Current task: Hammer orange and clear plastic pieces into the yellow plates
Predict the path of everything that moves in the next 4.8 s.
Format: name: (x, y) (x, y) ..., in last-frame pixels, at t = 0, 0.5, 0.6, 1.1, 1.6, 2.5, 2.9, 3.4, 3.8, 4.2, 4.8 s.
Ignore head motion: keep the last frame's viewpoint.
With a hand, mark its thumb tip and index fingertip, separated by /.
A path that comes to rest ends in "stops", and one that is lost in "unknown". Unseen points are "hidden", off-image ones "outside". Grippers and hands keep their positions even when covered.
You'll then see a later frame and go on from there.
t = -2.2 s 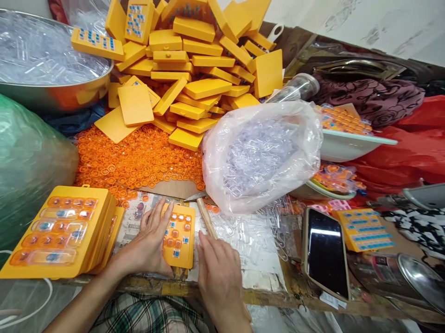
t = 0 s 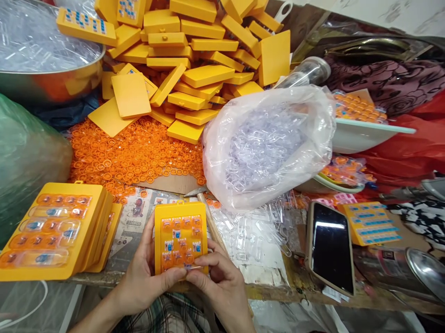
yellow plate with orange pieces: (181, 241) (182, 244) (180, 242) (180, 244) (180, 247) (179, 250) (181, 251) (172, 244) (177, 250) (180, 249) (183, 249)
long clear plastic cover: (186, 267) (185, 267) (183, 267) (186, 268) (181, 273) (183, 279) (184, 279) (177, 268) (183, 274) (186, 272) (189, 271)
short clear plastic cover: hidden hidden hidden (235, 216) (173, 240) (172, 244) (168, 243) (163, 242) (167, 248) (169, 247) (173, 248)
left hand: (184, 267)/(160, 213) (180, 262)/(158, 218) (180, 260)/(159, 215) (181, 260)/(170, 215) (168, 232)/(167, 214) (172, 237)/(169, 222) (180, 240)/(169, 223) (166, 223)/(166, 216) (167, 227)/(172, 223) (167, 230)/(172, 223) (167, 234)/(173, 219)
right hand: (191, 269)/(195, 265) (185, 264)/(207, 272) (190, 260)/(205, 266) (235, 217)/(229, 215) (181, 242)/(173, 239) (187, 246)/(182, 240) (186, 241)/(198, 246) (245, 226)/(239, 220) (237, 216)/(228, 213) (222, 227)/(221, 226) (220, 235)/(212, 227)

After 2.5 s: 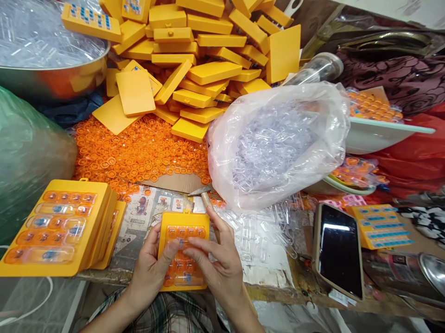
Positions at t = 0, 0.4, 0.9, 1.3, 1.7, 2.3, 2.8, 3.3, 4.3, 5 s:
yellow plate with orange pieces: (184, 251) (184, 252) (175, 244) (180, 250) (183, 249) (188, 248) (190, 247) (186, 241) (182, 240) (180, 239)
long clear plastic cover: (188, 279) (187, 280) (180, 268) (186, 274) (189, 272) (194, 271) hidden hidden (187, 264) (187, 262)
short clear plastic cover: (177, 244) (172, 243) (166, 242) (170, 247) (173, 247) (178, 247) hidden hidden hidden hidden
short clear plastic cover: hidden hidden hidden hidden hidden (223, 230) (185, 243) (186, 241) (185, 228) hidden
left hand: (176, 237)/(173, 222) (185, 240)/(173, 223) (171, 222)/(170, 215) (171, 227)/(176, 222) (171, 230)/(176, 222) (171, 234)/(177, 219) (177, 244)/(181, 222) (174, 241)/(167, 217) (178, 229)/(178, 211) (179, 233)/(169, 212)
right hand: (192, 246)/(187, 240) (191, 241)/(203, 246) (251, 227)/(245, 221) (242, 217)/(233, 213) (227, 228)/(225, 227) (226, 236)/(217, 228) (191, 254)/(184, 249) (184, 244)/(202, 230) (262, 151)/(266, 146) (199, 246)/(196, 239)

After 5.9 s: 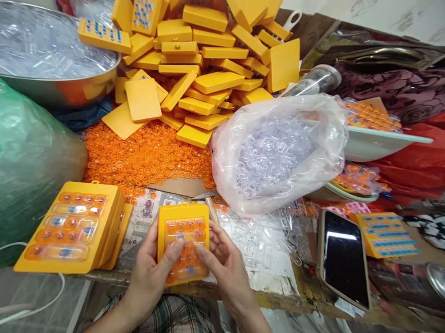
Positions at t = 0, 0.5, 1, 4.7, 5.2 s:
small hammer with wooden handle: (213, 217) (213, 217) (213, 217) (213, 217) (301, 257)
yellow plate with orange pieces: (184, 243) (63, 230) (57, 234) stops
long clear plastic cover: (189, 270) (45, 266) (45, 262) (45, 262) hidden
short clear plastic cover: (168, 245) (124, 237) (71, 228) (71, 228) hidden
left hand: (179, 238)/(164, 211) (44, 206)/(43, 183) unknown
right hand: (197, 243)/(201, 217) (59, 230)/(115, 178) (175, 134)/(182, 123) (225, 257)/(228, 239) (255, 247)/(257, 232)

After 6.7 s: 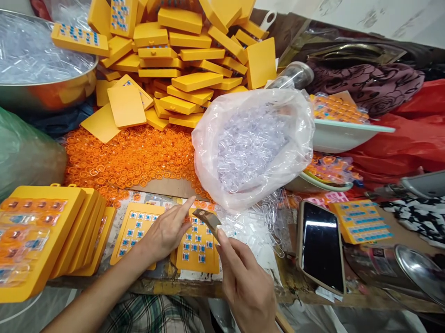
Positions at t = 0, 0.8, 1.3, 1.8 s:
left hand: (189, 222)/(195, 196) (198, 202)/(200, 209) (188, 190)/(193, 195) (193, 225)/(204, 210)
right hand: (226, 253)/(212, 227) (233, 251)/(231, 228) (225, 255)/(225, 232) (228, 260)/(228, 235)

